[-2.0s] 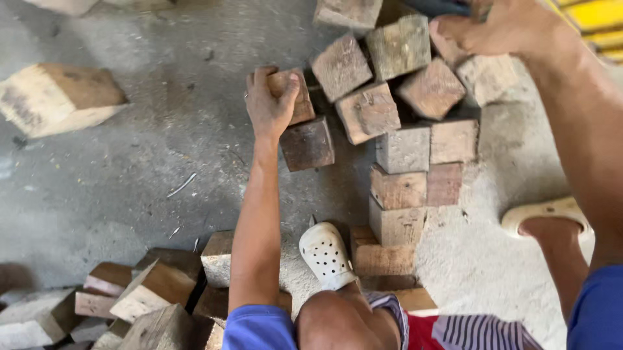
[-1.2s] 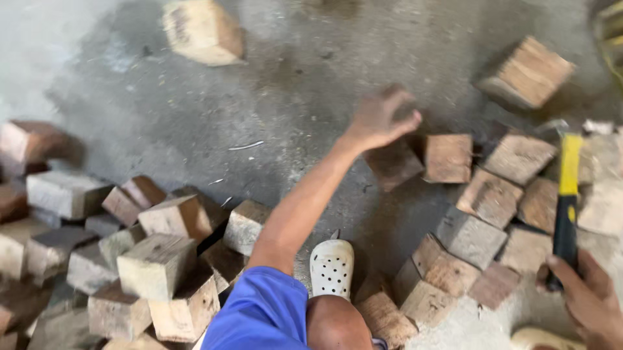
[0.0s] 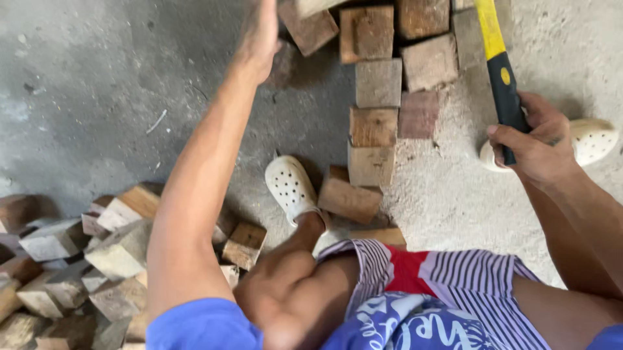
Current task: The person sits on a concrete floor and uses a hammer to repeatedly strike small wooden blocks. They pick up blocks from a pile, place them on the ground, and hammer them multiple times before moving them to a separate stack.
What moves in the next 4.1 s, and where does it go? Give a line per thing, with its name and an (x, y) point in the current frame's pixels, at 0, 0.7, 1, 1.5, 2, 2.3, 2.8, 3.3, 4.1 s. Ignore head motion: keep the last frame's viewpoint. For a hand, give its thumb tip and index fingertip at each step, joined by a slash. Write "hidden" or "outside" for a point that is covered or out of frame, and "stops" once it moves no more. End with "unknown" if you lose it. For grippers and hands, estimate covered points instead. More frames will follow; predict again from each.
claw hammer with yellow and black handle: (495, 51) (497, 150) (490, 143) (491, 150) (496, 147) (496, 162) (530, 109) (521, 104) (443, 115)
golden-brown wooden block: (349, 197) (365, 207) (363, 196) (326, 95) (366, 53) (401, 15) stops
light tan wooden block with ringed end grain: (371, 165) (371, 165) (371, 165) (371, 165) (371, 165) (371, 165) (385, 164) (393, 158) (345, 126)
orange-brown wooden block with dark knot: (374, 127) (374, 127) (374, 127) (374, 127) (374, 127) (374, 127) (378, 109) (367, 106) (329, 74)
dark maroon wooden block: (419, 115) (419, 115) (419, 115) (419, 115) (419, 115) (419, 115) (419, 115) (419, 115) (391, 93)
left hand: outside (333, 224)/(368, 178) (336, 218)/(348, 157) (313, 128)/(293, 71) (436, 93)/(477, 59) (359, 178)/(409, 164) (376, 161)/(412, 154) (375, 164)/(413, 142) (335, 155)/(360, 102)
right hand: (490, 131)/(500, 100) (525, 200)/(524, 180) (523, 193)/(522, 167) (519, 199)/(513, 164) (524, 199)/(517, 171) (508, 209)/(511, 189) (532, 165)/(533, 143) (522, 155)/(525, 135) (441, 165)/(450, 137)

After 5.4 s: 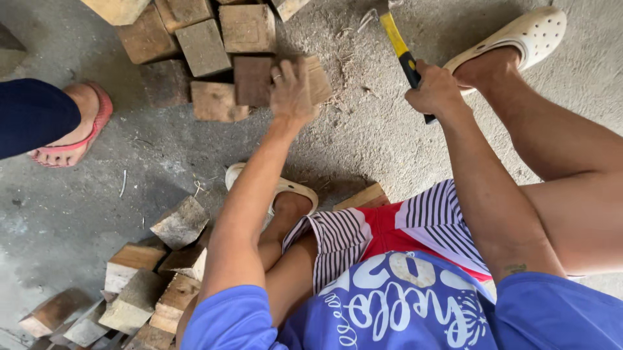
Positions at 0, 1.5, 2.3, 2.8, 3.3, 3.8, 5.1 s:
claw hammer with yellow and black handle: (400, 49) (387, 76) (378, 89) (406, 86) (387, 86) (379, 78) (365, 81)
light tan wooden block with ringed end grain: (311, 81) (325, 59) (339, 40) (355, 34) (336, 42) (333, 38) (313, 49)
left hand: (314, 114)/(302, 59) (339, 88)/(295, 44) (348, 77)/(301, 42) (355, 62)/(324, 9) (348, 70)/(302, 37) (346, 73)/(300, 36) (341, 75)/(287, 48)
right hand: (414, 97)/(418, 73) (387, 107)/(393, 77) (379, 97)/(384, 94) (397, 96)/(397, 103) (381, 94)/(386, 98) (377, 94)/(382, 98) (356, 102)/(359, 101)

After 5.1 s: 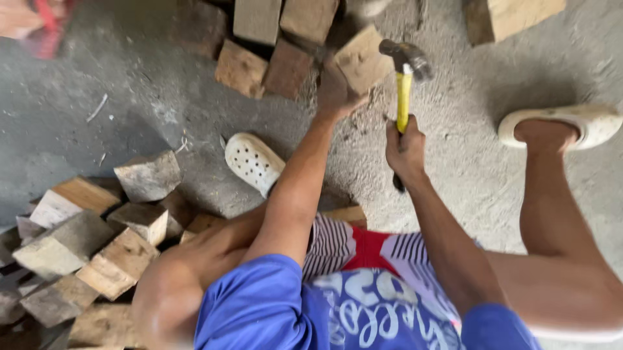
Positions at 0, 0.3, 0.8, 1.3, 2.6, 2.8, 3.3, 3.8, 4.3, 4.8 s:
claw hammer with yellow and black handle: (403, 109) (506, 167) (448, 95) (386, 114) (425, 116) (430, 117) (414, 119) (413, 120) (430, 112) (526, 195)
light tan wooden block with ringed end grain: (362, 59) (364, 64) (363, 73) (358, 72) (355, 65) (364, 67) (364, 82) (382, 73) (367, 89) (351, 64)
left hand: (368, 92)/(333, 46) (366, 96)/(334, 48) (360, 104)/(335, 55) (358, 103)/(334, 51) (363, 83)/(338, 43) (354, 62)/(340, 48) (340, 110)/(356, 48) (369, 100)/(370, 47) (359, 127)/(340, 63) (354, 93)/(322, 45)
right hand: (388, 123)/(390, 124) (442, 132)/(442, 132) (429, 111)/(421, 110) (378, 128)/(380, 129) (411, 126)/(410, 135) (410, 125)/(412, 130) (396, 130)/(399, 128) (396, 135)/(399, 131) (415, 122)/(412, 127) (460, 155)/(463, 133)

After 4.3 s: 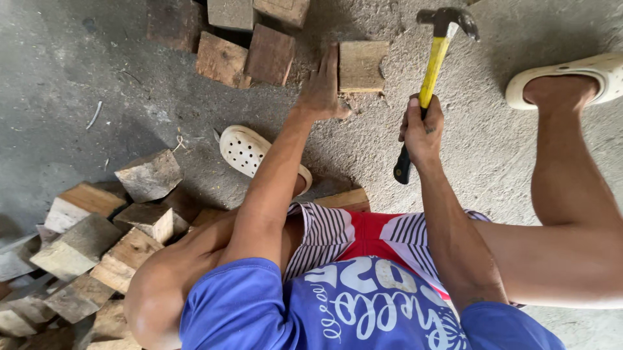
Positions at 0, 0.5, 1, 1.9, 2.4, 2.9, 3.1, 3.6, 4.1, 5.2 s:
claw hammer with yellow and black handle: (428, 86) (518, 171) (468, 127) (411, 95) (506, 139) (433, 104) (445, 85) (449, 89) (453, 80) (397, 77)
light tan wooden block with ringed end grain: (362, 67) (344, 41) (349, 42) (387, 52) (395, 53) (402, 55) (398, 54) (398, 55) (356, 48) (356, 40)
left hand: (357, 108)/(331, 41) (350, 72)/(312, 23) (352, 75)/(313, 28) (361, 88)/(342, 31) (383, 72)/(364, 47) (392, 71)/(371, 52) (390, 78)/(368, 57) (384, 91)/(369, 26) (348, 75)/(341, 6) (351, 76)/(330, 16)
right hand: (412, 99)/(410, 104) (446, 130)/(449, 106) (405, 113)/(399, 102) (398, 107)/(394, 119) (454, 130)/(442, 105) (413, 111)/(411, 113) (438, 94)/(426, 108) (440, 100)/(425, 115) (445, 97)/(425, 101) (394, 86)/(384, 98)

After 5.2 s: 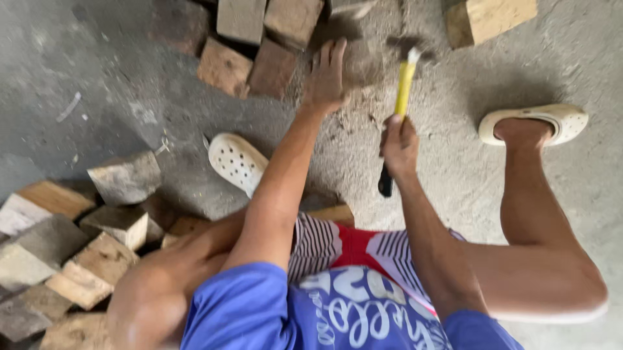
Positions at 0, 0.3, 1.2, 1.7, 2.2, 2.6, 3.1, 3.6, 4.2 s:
claw hammer with yellow and black handle: (402, 102) (505, 137) (448, 97) (420, 98) (454, 121) (409, 106) (471, 140) (402, 101) (386, 83)
light tan wooden block with ringed end grain: (358, 63) (358, 62) (366, 67) (364, 66) (369, 61) (343, 58) (344, 66) (347, 70) (348, 62)
left hand: (351, 96)/(339, 39) (353, 93)/(335, 41) (357, 95)/(338, 47) (360, 97)/(337, 46) (363, 98)/(339, 43) (363, 87)/(317, 51) (338, 97)/(319, 38) (335, 97)/(319, 46) (338, 89)/(318, 38)
right hand: (399, 110)/(387, 119) (463, 131)/(441, 111) (427, 121)/(405, 124) (403, 119)/(387, 128) (420, 127)/(403, 128) (404, 121)/(388, 135) (442, 144)/(419, 123) (385, 110)/(373, 120) (384, 96)/(372, 115)

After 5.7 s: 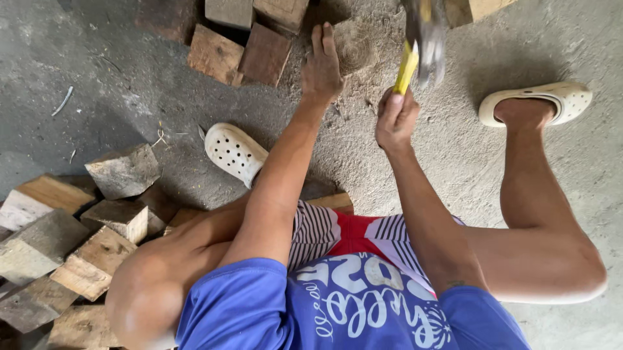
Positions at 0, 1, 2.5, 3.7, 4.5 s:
claw hammer with yellow and black handle: (404, 78) (388, 82) (371, 85) (391, 89) (379, 79)
left hand: (334, 77)/(322, 28) (349, 80)/(322, 34) (353, 79)/(336, 24) (355, 86)/(325, 33) (360, 80)/(325, 32)
right hand: (390, 88)/(377, 104) (381, 96)/(373, 114) (376, 98)/(368, 113) (387, 103)/(379, 112) (380, 94)/(373, 113)

